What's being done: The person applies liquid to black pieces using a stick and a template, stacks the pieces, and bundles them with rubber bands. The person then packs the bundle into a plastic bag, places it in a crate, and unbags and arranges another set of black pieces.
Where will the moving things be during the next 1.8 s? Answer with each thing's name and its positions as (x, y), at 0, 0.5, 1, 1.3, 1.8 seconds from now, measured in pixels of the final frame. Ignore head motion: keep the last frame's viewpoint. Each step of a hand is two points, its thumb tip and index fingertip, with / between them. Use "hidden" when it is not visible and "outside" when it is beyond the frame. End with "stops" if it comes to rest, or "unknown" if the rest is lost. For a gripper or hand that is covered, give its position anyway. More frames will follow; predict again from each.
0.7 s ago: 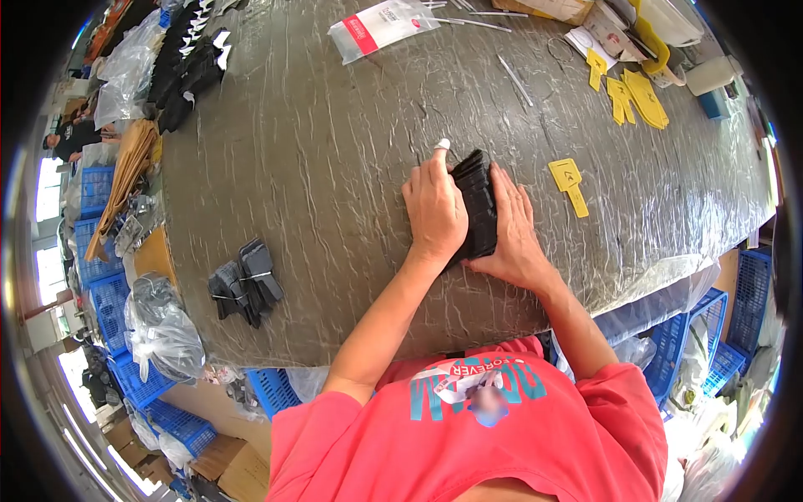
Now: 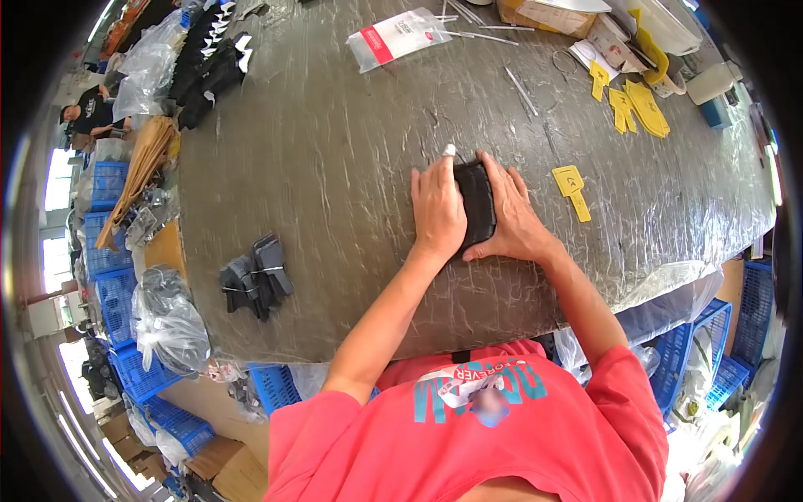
stack of black pieces: (473, 203) (463, 182) (447, 139) stops
left hand: (453, 185)/(447, 153) (449, 148)/(440, 121) (477, 137)/(440, 101) (481, 130)/(443, 95) (478, 124)/(444, 88)
right hand: (467, 260)/(487, 157) (459, 224)/(472, 133) (455, 199)/(478, 111) (457, 218)/(486, 129) (455, 206)/(493, 145)

